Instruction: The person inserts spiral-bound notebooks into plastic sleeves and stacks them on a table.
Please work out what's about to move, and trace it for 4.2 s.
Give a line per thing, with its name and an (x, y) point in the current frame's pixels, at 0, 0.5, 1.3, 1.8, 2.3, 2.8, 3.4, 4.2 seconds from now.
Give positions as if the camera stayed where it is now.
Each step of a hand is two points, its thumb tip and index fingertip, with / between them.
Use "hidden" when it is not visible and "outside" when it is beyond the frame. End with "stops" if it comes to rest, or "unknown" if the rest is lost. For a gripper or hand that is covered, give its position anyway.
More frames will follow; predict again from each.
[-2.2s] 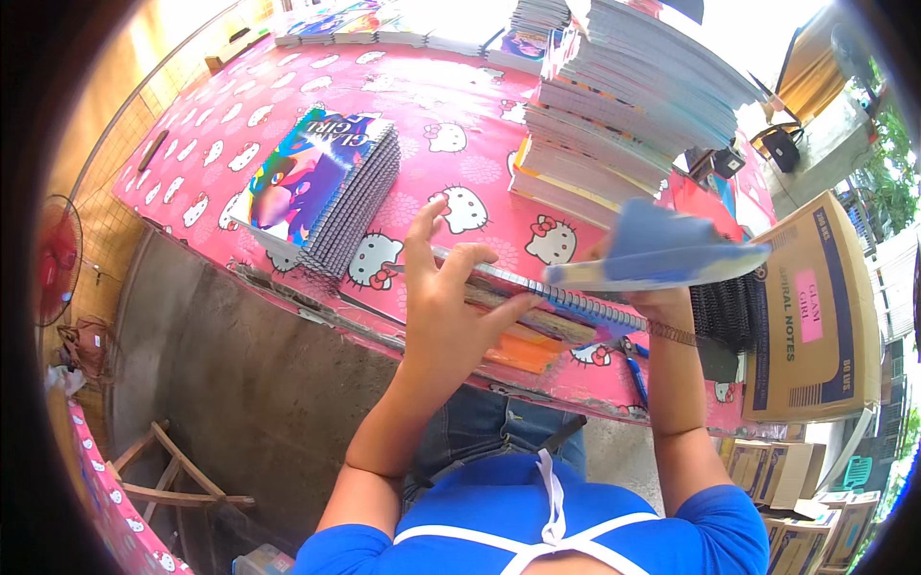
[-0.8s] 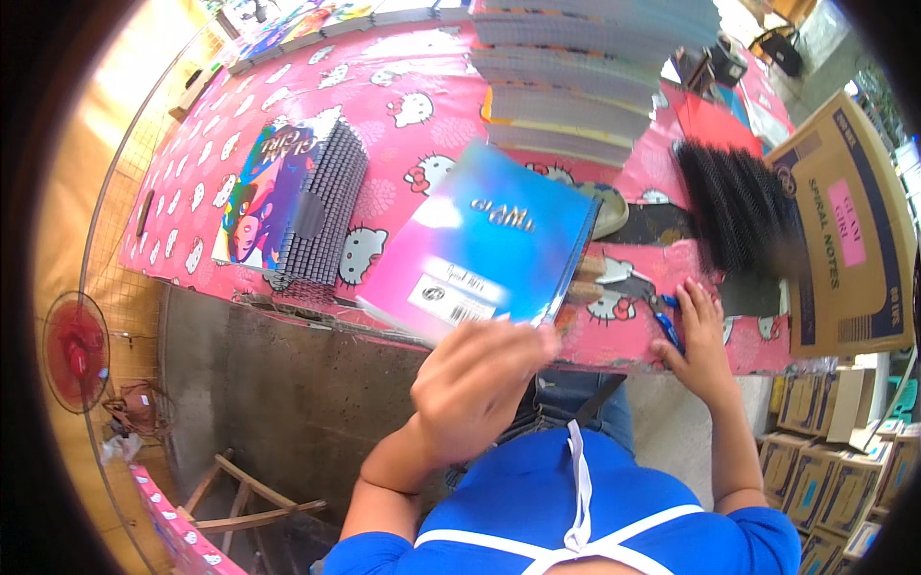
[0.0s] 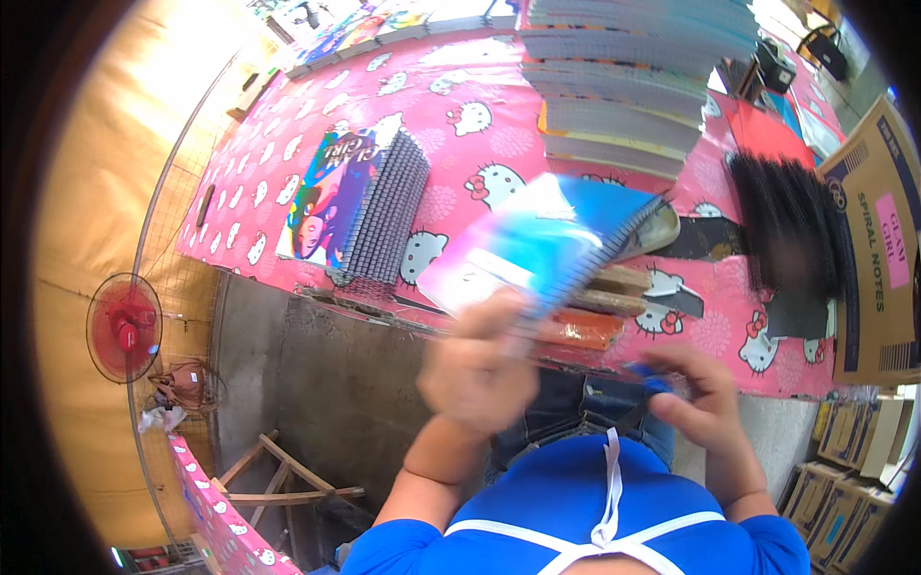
blue-handled cutting pliers: (651, 379) (717, 324) stops
Glam Girl notebook: (540, 252) (360, 184) (336, 186) stops
Glam Girl notebook: hidden outside (585, 117) (627, 277) (575, 275) (621, 279) (581, 277) (564, 280)
black spiral coil: (597, 262) (392, 193) hidden hidden hidden hidden hidden hidden
black spiral coil: hidden hidden hidden hidden hidden (732, 169) (707, 296) (670, 297)
left hand: (541, 326)/(507, 345) (285, 216)/(280, 227) (409, 189)/(440, 157) (514, 269)/(494, 233) (432, 257)/(359, 221) (640, 303)/(588, 225) (648, 298)/(644, 281) (640, 310)/(646, 284)
right hand: (652, 399)/(645, 362) (715, 315)/(744, 273) (613, 244)/(563, 214) (690, 305)/(691, 287) (639, 324)/(652, 279) (723, 182)/(727, 181) (700, 301)/(709, 274) (668, 312)/(677, 288)

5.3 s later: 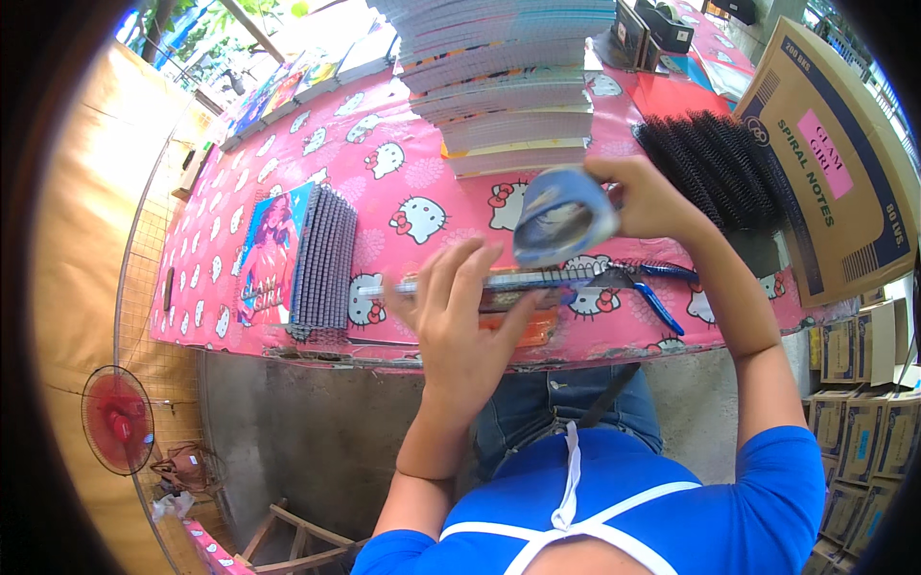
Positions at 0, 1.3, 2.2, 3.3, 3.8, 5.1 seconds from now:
blue slide sandal: (564, 216) (526, 196) (525, 223) stops
blue-handled cutting pliers: (648, 286) hidden (629, 284) (544, 385) (638, 272) (660, 273)
Glam Girl notebook: (475, 286) (497, 283) (420, 306) (447, 275) (188, 285) (265, 264)
black spiral coil: (612, 272) (612, 272) (441, 299) (509, 273) (193, 284) hidden
left hand: (532, 295)/(500, 266) (451, 289)/(404, 270) (304, 347)/(285, 331) (473, 338)/(472, 337) (130, 197)/(138, 209) (281, 167)/(326, 147)
right hand: (585, 237)/(571, 199) (525, 230)/(485, 197) (617, 289)/(618, 244) (548, 365)/(528, 369) (636, 281)/(645, 252) (461, 54)/(429, 31)

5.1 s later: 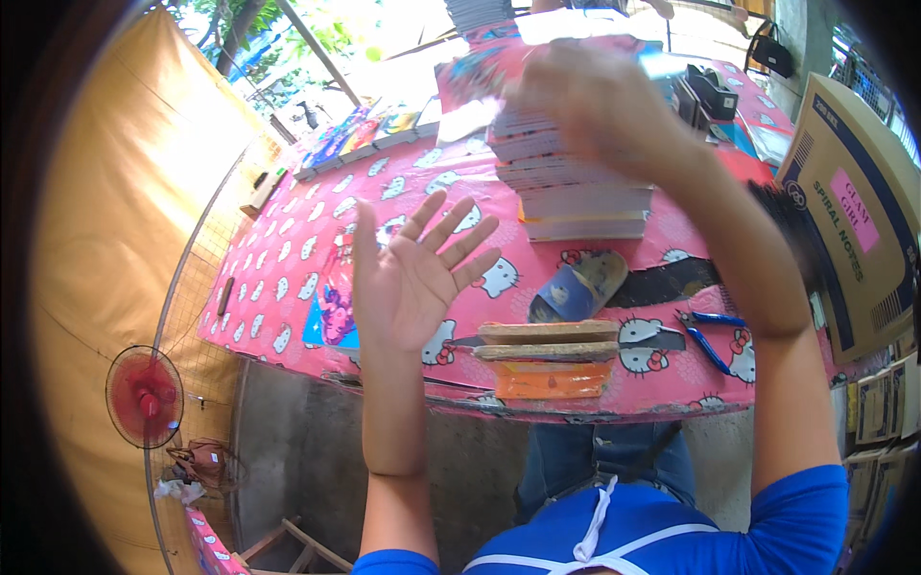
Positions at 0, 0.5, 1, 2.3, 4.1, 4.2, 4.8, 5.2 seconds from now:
blue slide sandal: (580, 287) (580, 287) (580, 287) (580, 287) (649, 283) (664, 278) (659, 278) (635, 256)
Glam Girl notebook: (532, 75) (569, 308) (550, 348) (539, 331) (564, 323) (565, 325) (584, 319) (585, 323)
black spiral coil: hidden hidden hidden (689, 320) (667, 325) stops
left hand: (396, 205)/(437, 196) (500, 329)/(464, 272) (447, 338)/(400, 310) (624, 341)/(609, 311) (625, 349)/(601, 329) (627, 351)/(603, 323) (575, 340)/(545, 321) (556, 332)/(510, 312)
right hand: (553, 130)/(527, 107) (648, 332)/(655, 299) (626, 384)/(642, 325) (686, 335)/(682, 309) (667, 277)/(664, 268) (661, 279)/(663, 262) (630, 305)/(623, 286) (607, 310)/(590, 274)

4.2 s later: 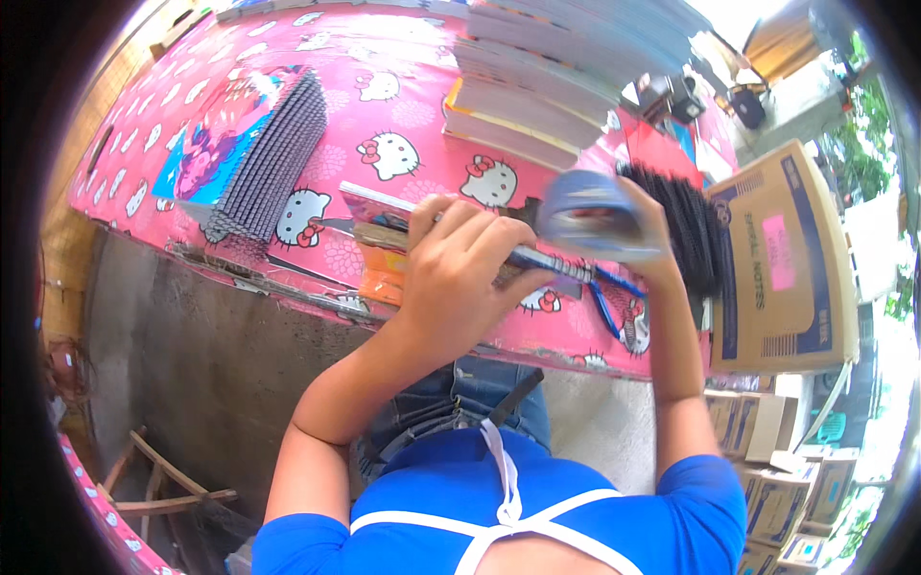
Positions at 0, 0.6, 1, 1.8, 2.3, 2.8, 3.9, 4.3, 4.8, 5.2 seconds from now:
blue slide sandal: (597, 218) (614, 213) (611, 177) (487, 165) (544, 209) stops
blue-handled cutting pliers: (607, 293) (607, 293) (607, 293) (598, 287) (592, 283) (523, 326) (592, 304) stops
Glam Girl notebook: (458, 234) (483, 234) (486, 239) (494, 232) (394, 238) (410, 216) (227, 132) (224, 137) (225, 127) (225, 127)
black spiral coil: (593, 275) (593, 275) (593, 275) (489, 220) (424, 221) (495, 229) (260, 130) (255, 138) (245, 113) (245, 113)
left hand: (540, 281)/(530, 240) (478, 252)/(452, 219) (459, 236)/(413, 195) (395, 211)/(373, 171) (326, 319)/(290, 291) (464, 295)/(467, 287) (158, 176)/(154, 179) (158, 165)/(159, 160) (143, 175)/(131, 170) (182, 180)/(165, 133)
right hand: (586, 219)/(589, 204) (555, 231)/(549, 209) (531, 228)/(524, 181) (488, 197)/(473, 158) (586, 287)/(607, 254) (510, 351)/(523, 295) unknown

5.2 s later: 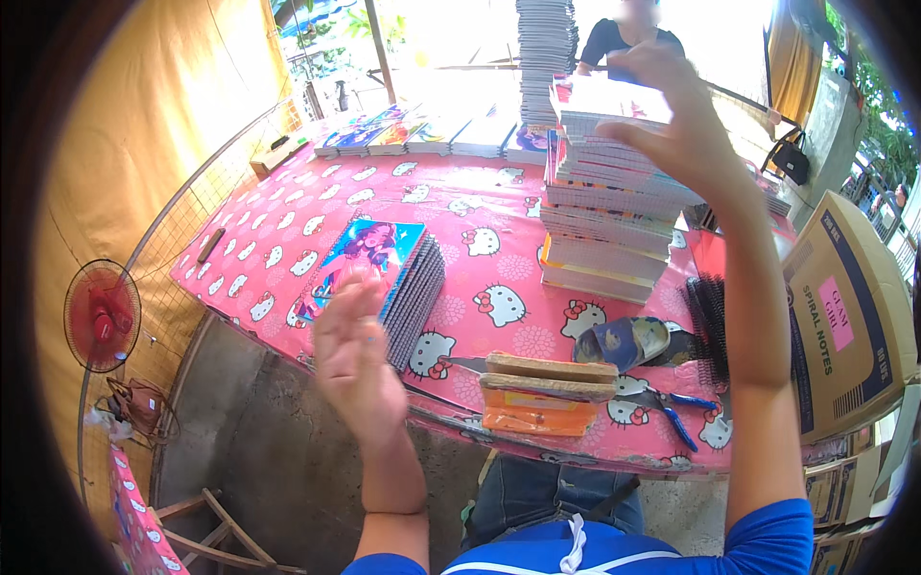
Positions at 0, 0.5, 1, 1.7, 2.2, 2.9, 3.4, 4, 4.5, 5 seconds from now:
blue slide sandal: (622, 342) (622, 342) (622, 342) (622, 342) (622, 342) (622, 342) (622, 342) (622, 342) (733, 340) (684, 340)
Glam Girl notebook: (619, 98) (609, 102) (594, 347) (563, 370) (548, 361) (558, 369) (555, 365) (549, 372) (558, 373) (559, 371)
black spiral coil: hidden hidden hidden hidden (701, 297) (667, 374) (668, 374) (648, 381) (659, 383) (659, 383)
left hand: (363, 324)/(345, 287) (486, 253)/(508, 233) (550, 363)/(536, 318) (515, 377)/(468, 330) (618, 384)/(614, 330) (619, 382)/(613, 367) (608, 379)/(599, 361) (607, 389)/(602, 373) (615, 386)/(596, 373) (581, 376)/(560, 326)
right hand: (613, 119)/(614, 75) (624, 138)/(607, 120) (646, 378)/(647, 359) (603, 423)/(636, 368) (700, 292)/(705, 284) (654, 380)/(646, 367) (652, 384)/(652, 363) (645, 375)/(640, 360) (666, 345)/(653, 318) (634, 371)/(621, 334)

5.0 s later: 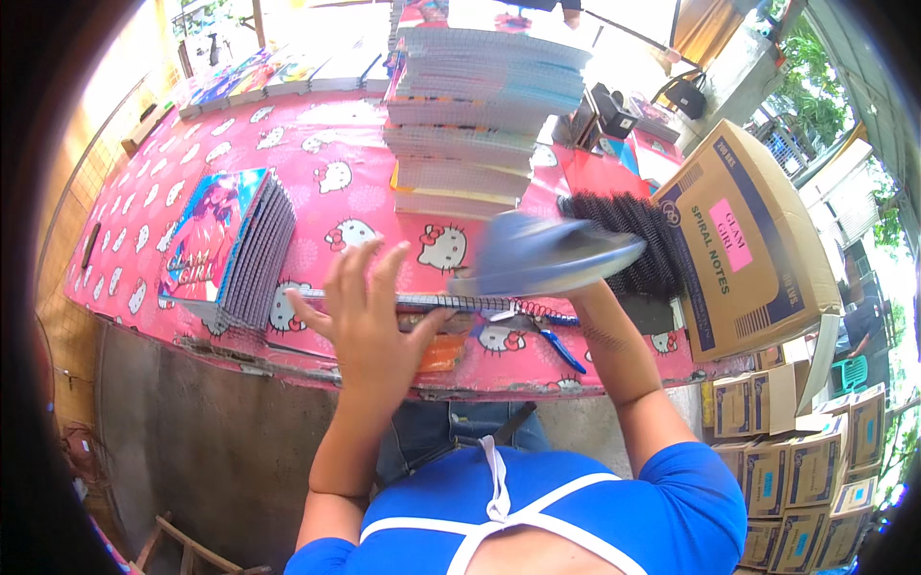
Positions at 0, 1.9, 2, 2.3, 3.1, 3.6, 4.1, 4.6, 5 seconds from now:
blue slide sandal: (550, 256) (459, 248) (459, 248) (459, 248) (459, 248) (459, 248) (459, 248) hidden hidden
blue-handled cutting pliers: (550, 333) (525, 358) (518, 368) (491, 390) (542, 339) stops
Glam Girl notebook: (410, 303) (372, 289) (376, 286) (382, 295) (185, 210) (203, 246) stops
Glam Girl notebook: hidden hidden hidden hidden hidden hidden (461, 27) (447, 246) (404, 300)
black spiral coil: (518, 306) (442, 292) (446, 285) (456, 297) (278, 184) (248, 250) hidden hidden hidden
left hand: (436, 305)/(399, 253) (435, 347)/(426, 337) (437, 350)/(429, 340) (435, 357)/(432, 354) (135, 331)/(137, 308) (133, 284)/(148, 284) (226, 241)/(230, 209) (365, 269)/(358, 222) (451, 300)/(417, 222)
right hand: (497, 293)/(476, 254) (518, 366)/(520, 331) (507, 374)/(510, 336) (483, 378)/(468, 370) (297, 79)/(307, 59) (245, 187)/(255, 144) (447, 38)/(452, 22) (518, 272)/(528, 244) (490, 324)/(486, 316)

